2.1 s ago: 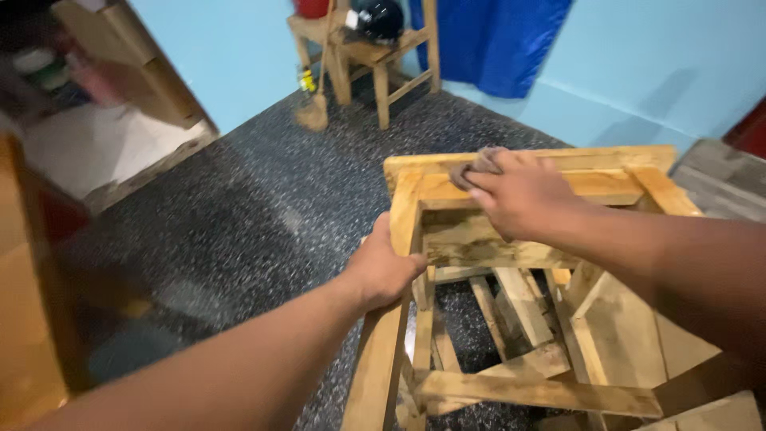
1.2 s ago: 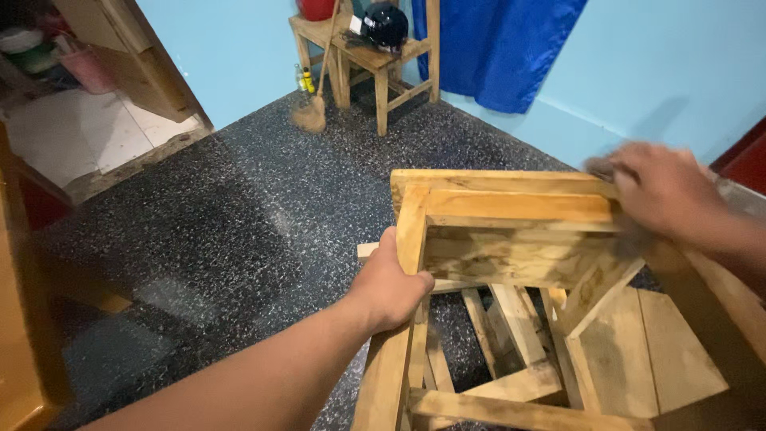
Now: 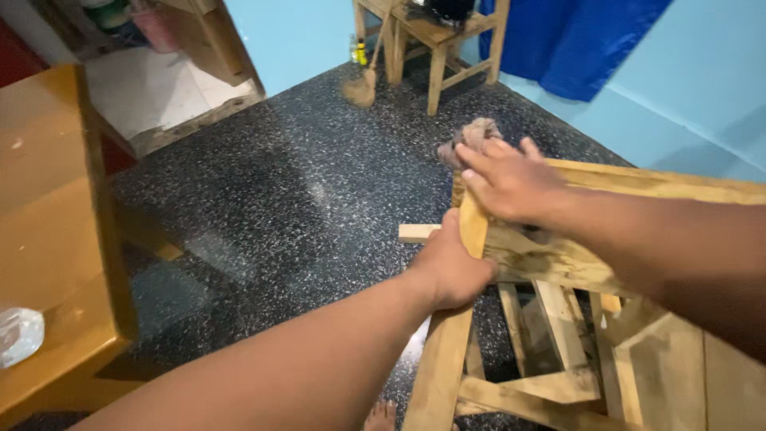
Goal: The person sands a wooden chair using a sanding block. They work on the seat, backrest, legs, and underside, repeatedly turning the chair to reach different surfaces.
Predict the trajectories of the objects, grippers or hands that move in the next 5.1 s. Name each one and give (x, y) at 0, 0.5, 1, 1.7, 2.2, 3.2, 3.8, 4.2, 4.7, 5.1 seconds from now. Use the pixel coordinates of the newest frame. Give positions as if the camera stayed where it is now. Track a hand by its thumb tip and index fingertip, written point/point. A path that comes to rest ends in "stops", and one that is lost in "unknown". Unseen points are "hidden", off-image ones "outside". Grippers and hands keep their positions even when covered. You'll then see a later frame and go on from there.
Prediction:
light wooden chair: (563, 281) (573, 291) (543, 305) (492, 334) (512, 354) (587, 331) (630, 342) (668, 371) (642, 368) (640, 317)
gray-brown sanding cloth: (470, 144) (527, 162) (401, 330) (378, 374) (449, 337) outside outside outside outside outside
left hand: (494, 266)/(463, 218) (441, 276)/(468, 291) (368, 322)/(404, 337) (337, 325)/(426, 354) (422, 262)/(481, 305) (489, 311)/(464, 266) (498, 311)/(466, 275) (510, 310)/(466, 252) (761, 346)/(683, 294) outside/(746, 262)
right hand: (474, 174)/(468, 145) (539, 182)/(523, 175) (412, 301)/(411, 311) (390, 381)/(383, 369) (419, 379)/(423, 323) outside outside outside outside outside

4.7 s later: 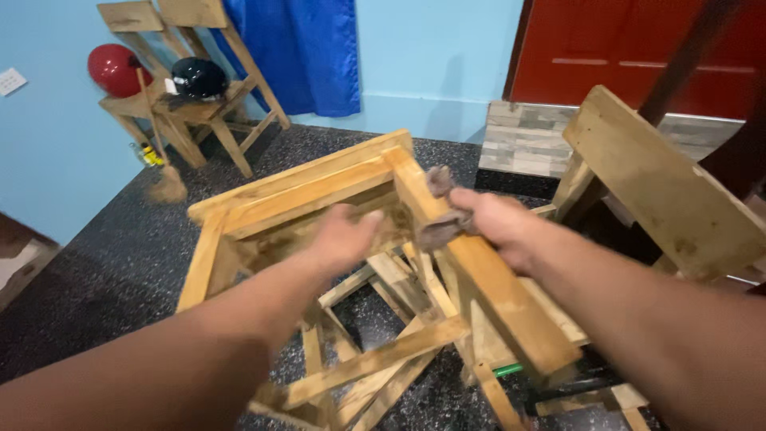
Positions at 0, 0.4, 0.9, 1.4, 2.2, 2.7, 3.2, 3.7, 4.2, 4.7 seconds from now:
light wooden chair: (341, 275) (337, 241) (366, 216) (361, 220) (351, 211) (357, 211) (356, 216) (348, 211) (346, 214) (344, 206)
gray-brown sanding cloth: (440, 212) (466, 239) (418, 142) (423, 168) (423, 205) (424, 198) (422, 143) (426, 192) (417, 139) (399, 127)
left hand: (378, 216)/(351, 209) (402, 154)/(388, 166) (409, 160)/(393, 162) (407, 167)/(388, 172) (401, 161)/(378, 164) (405, 160)/(384, 162) (412, 163)/(389, 166) (405, 163)/(382, 170) (406, 160)/(376, 168) (403, 159)/(371, 165)
right hand: (451, 193)/(436, 215) (468, 234)/(444, 229) (421, 149)/(401, 158) (419, 184)/(405, 187) (415, 202)/(407, 207) (420, 202)/(416, 207) (417, 159)/(412, 161) (418, 200)/(415, 206) (420, 156)/(412, 142) (409, 129)/(402, 114)

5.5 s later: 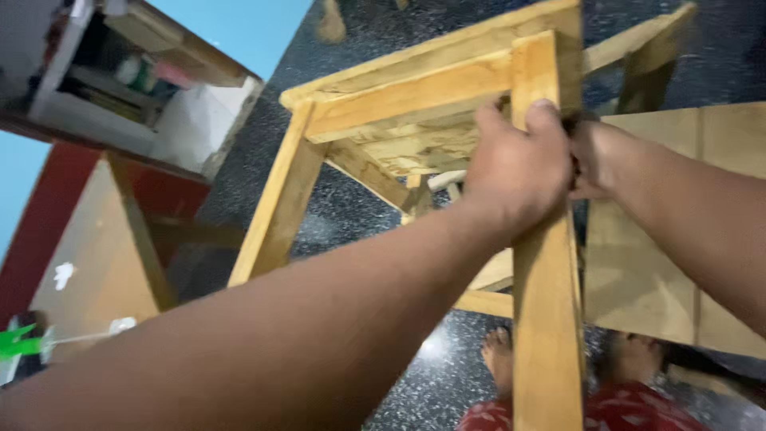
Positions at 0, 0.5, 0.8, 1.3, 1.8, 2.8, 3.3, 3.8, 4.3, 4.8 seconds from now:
light wooden chair: (431, 180) (432, 200) (417, 200) (429, 213) (442, 209) (434, 199) (428, 197) (439, 203) (440, 222) (438, 220)
gray-brown sanding cloth: (577, 132) (599, 139) (583, 249) (579, 238) (585, 182) (592, 188) (596, 201) (582, 186) (616, 372) (590, 372)
left hand: (545, 103)/(492, 101) (547, 110)/(516, 106) (547, 113)/(551, 137) (563, 128)/(546, 148) (595, 119)/(561, 138) (575, 117)/(560, 129) (559, 120)/(549, 125) (567, 124)/(551, 128) (633, 137)/(599, 144) (641, 152)/(596, 163)
right hand: (540, 120)/(521, 132) (608, 164)/(592, 175) (657, 244)/(585, 220) (585, 249)/(567, 241) (599, 193)/(586, 195) (595, 182)/(566, 179) (584, 184)/(555, 190) (572, 207)/(591, 157) (609, 362)/(590, 354) (664, 314)/(611, 324)

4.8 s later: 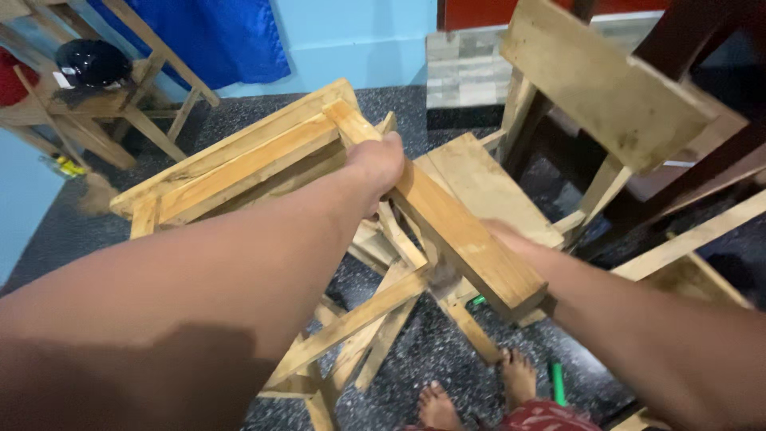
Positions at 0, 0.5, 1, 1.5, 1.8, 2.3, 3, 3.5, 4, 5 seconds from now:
light wooden chair: (305, 233) (305, 232) (326, 230) (328, 225) (319, 246) (280, 277) (243, 292) (251, 250) (260, 247) (239, 274)
gray-brown sanding cloth: (448, 278) (436, 306) (455, 191) (420, 148) (409, 131) (197, 369) (147, 270) (152, 264) (166, 283) (156, 315)
left hand: (394, 132)/(381, 157) (391, 136)/(371, 158) (400, 136)/(372, 159) (373, 151)/(354, 162) (203, 273)/(157, 281) (158, 291)/(181, 273) (149, 306)/(148, 279) (147, 278)/(153, 259) (153, 278)/(159, 259) (144, 273)/(173, 258)
right hand: (454, 215)/(440, 243) (439, 246)/(431, 271) (459, 181)/(430, 209) (408, 177)/(409, 174) (407, 156)/(406, 152) (182, 320)/(185, 342) (128, 268)/(127, 282) (145, 256)/(146, 267) (158, 279)/(153, 287) (152, 330)/(164, 322)

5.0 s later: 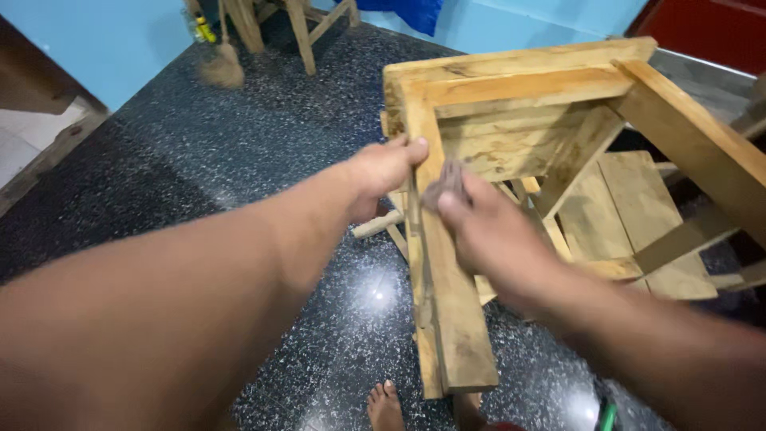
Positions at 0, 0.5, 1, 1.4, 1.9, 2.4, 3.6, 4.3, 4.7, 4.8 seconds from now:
light wooden chair: (509, 186) (484, 193) (485, 179) (486, 178) (507, 180) (508, 182) (498, 198) (541, 248) (514, 236) (510, 231)
gray-brown sanding cloth: (445, 188) (375, 160) (386, 168) (374, 127) (447, 193) (449, 149) (475, 268) (496, 380) (485, 349) (477, 299)
left hand: (425, 146)/(430, 146) (382, 227)/(392, 216) (361, 231)/(373, 228) (374, 181)/(390, 195) (409, 109)/(435, 140) (430, 142)/(440, 140) (439, 145)/(432, 144) (475, 251)/(482, 270) (453, 230)/(452, 261) (452, 223)/(437, 246)
right hand: (449, 199)/(435, 199) (396, 180)/(388, 178) (385, 193)/(409, 187) (377, 135)/(372, 134) (460, 190)/(432, 181) (450, 157)/(433, 148) (491, 294)/(469, 265) (527, 333)/(479, 326) (499, 328)/(469, 330) (486, 303)/(453, 313)

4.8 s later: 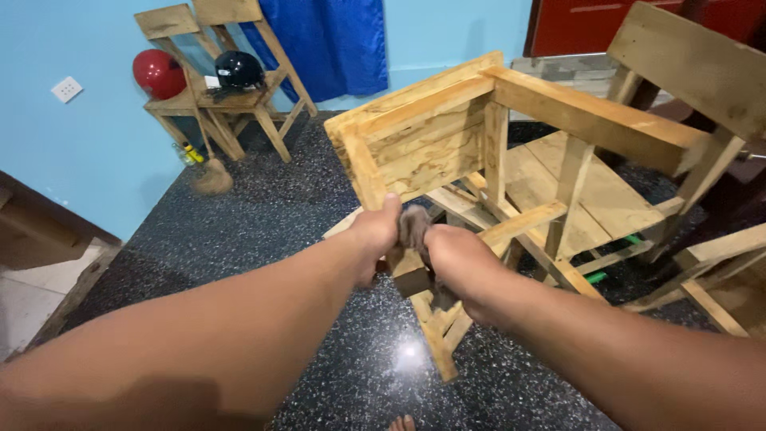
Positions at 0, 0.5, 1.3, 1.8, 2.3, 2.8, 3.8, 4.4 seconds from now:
light wooden chair: (440, 189) (411, 191) (421, 186) (415, 188) (414, 188) (416, 182) (425, 179) (423, 176)
gray-brown sanding cloth: (414, 230) (401, 263) (394, 301) (434, 308) (426, 328) (400, 246) (399, 214) (393, 186)
left hand: (393, 194)/(396, 221) (387, 183)/(347, 189) (400, 183)/(357, 175) (401, 184)/(349, 174) (400, 185)/(347, 175) (401, 171)/(359, 175) (403, 154)/(369, 170) (412, 145)/(389, 169)
right hand: (419, 228)/(404, 248) (405, 244)/(382, 252) (412, 253)/(381, 255) (438, 254)/(419, 281) (441, 253)/(423, 266) (393, 231)/(414, 220) (389, 256)/(417, 216) (383, 220)/(401, 214)

